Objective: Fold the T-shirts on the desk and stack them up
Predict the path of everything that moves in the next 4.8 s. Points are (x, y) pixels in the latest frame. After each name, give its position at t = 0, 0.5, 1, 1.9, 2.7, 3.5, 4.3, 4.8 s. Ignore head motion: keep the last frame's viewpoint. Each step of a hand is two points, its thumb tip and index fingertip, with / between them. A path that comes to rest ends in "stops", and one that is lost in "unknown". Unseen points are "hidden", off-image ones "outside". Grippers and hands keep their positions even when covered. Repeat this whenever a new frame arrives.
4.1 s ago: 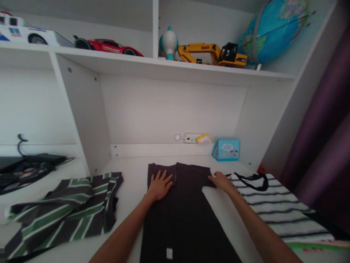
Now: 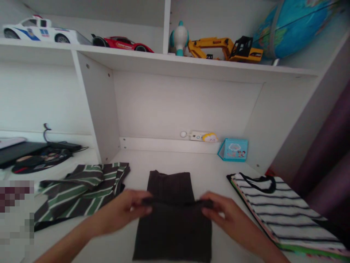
dark gray printed T-shirt: (172, 216) (171, 198) (169, 200) (163, 180) (173, 199) (175, 198) (231, 213) (303, 213)
right hand: (203, 212)/(198, 211) (187, 177)/(187, 179) (187, 180)/(187, 179) (179, 184)/(175, 179) (182, 195)/(185, 198) (188, 192)/(192, 188) (235, 192)/(230, 183) unknown

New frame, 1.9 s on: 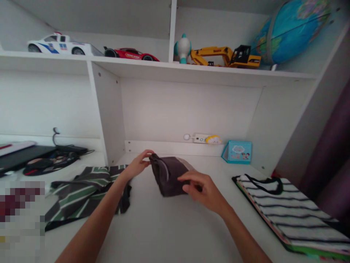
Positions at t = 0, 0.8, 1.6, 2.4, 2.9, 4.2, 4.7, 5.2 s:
dark gray printed T-shirt: (172, 176) (181, 196) (182, 196) (237, 208) (307, 208) (311, 209) stops
green and gray striped T-shirt: (89, 192) (89, 192) (89, 192) (89, 192) (89, 192) (188, 219) (204, 220) (221, 205)
left hand: (151, 162)/(154, 155) (168, 183)/(172, 171) (163, 194)/(161, 182) (221, 208)/(208, 185) (269, 206)/(253, 187) outside (213, 197)/(210, 194) (210, 200)/(209, 170)
right hand: (187, 181)/(182, 177) (188, 195)/(191, 198) (194, 192)/(197, 189) (241, 191)/(236, 183) unknown

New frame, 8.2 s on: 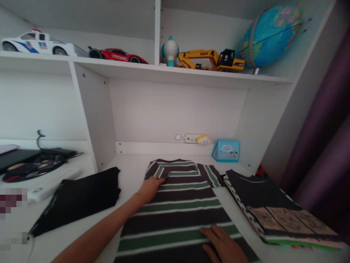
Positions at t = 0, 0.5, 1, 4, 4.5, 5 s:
green and gray striped T-shirt: (180, 207) (174, 205) (174, 200) (190, 206) (189, 203) (184, 204)
left hand: (158, 185)/(165, 180) (134, 171)/(138, 163) (164, 177)/(159, 167) (167, 152)/(167, 151) (174, 171)/(171, 164) (170, 174)/(169, 165)

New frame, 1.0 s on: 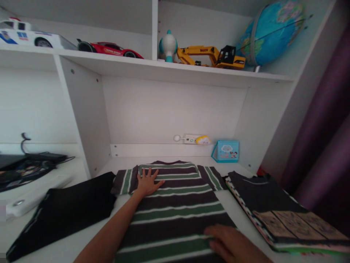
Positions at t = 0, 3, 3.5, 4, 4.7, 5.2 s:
green and gray striped T-shirt: (175, 207) (191, 212) (190, 208) (186, 209) (184, 209) (171, 209)
left hand: (163, 181)/(158, 170) (166, 154)/(166, 153) (174, 174)/(171, 167) (169, 178)/(168, 168) (174, 184)/(175, 175) unknown

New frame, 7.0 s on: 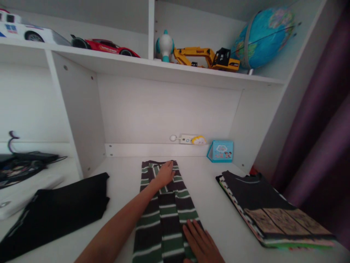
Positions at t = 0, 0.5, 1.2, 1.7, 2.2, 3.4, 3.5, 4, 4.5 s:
green and gray striped T-shirt: (167, 207) (167, 204) (164, 214) (169, 221) (175, 230) (168, 206) (167, 207) (172, 165) (168, 201)
left hand: (172, 171)/(171, 163) (181, 174)/(177, 165) (176, 198)/(174, 179) unknown
right hand: (185, 256)/(181, 228) (186, 252)/(181, 227) outside/(183, 233) unknown

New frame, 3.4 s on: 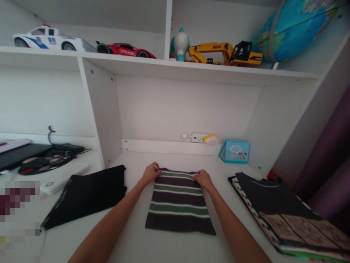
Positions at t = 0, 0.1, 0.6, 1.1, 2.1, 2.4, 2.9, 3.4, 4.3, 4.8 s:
green and gray striped T-shirt: (179, 200) (178, 201) (185, 162) (180, 195) (192, 204) (190, 200) (188, 199) (191, 199) (295, 208) (286, 212)
left hand: (161, 173)/(160, 170) (162, 170)/(160, 167) (159, 161)/(162, 158) (196, 255)/(206, 235) (180, 182)/(173, 171) (181, 183)/(173, 170) (175, 210)/(176, 195) (177, 190)/(176, 189) (270, 201)/(254, 181) (290, 235)/(265, 204)
right hand: (194, 178)/(196, 176) (194, 176)/(198, 177) (211, 175)/(209, 170) (206, 194)/(200, 190) (196, 179)/(197, 171) (195, 186)/(198, 174) (208, 209)/(206, 194) (205, 191)/(205, 191) (315, 198)/(309, 191) unknown

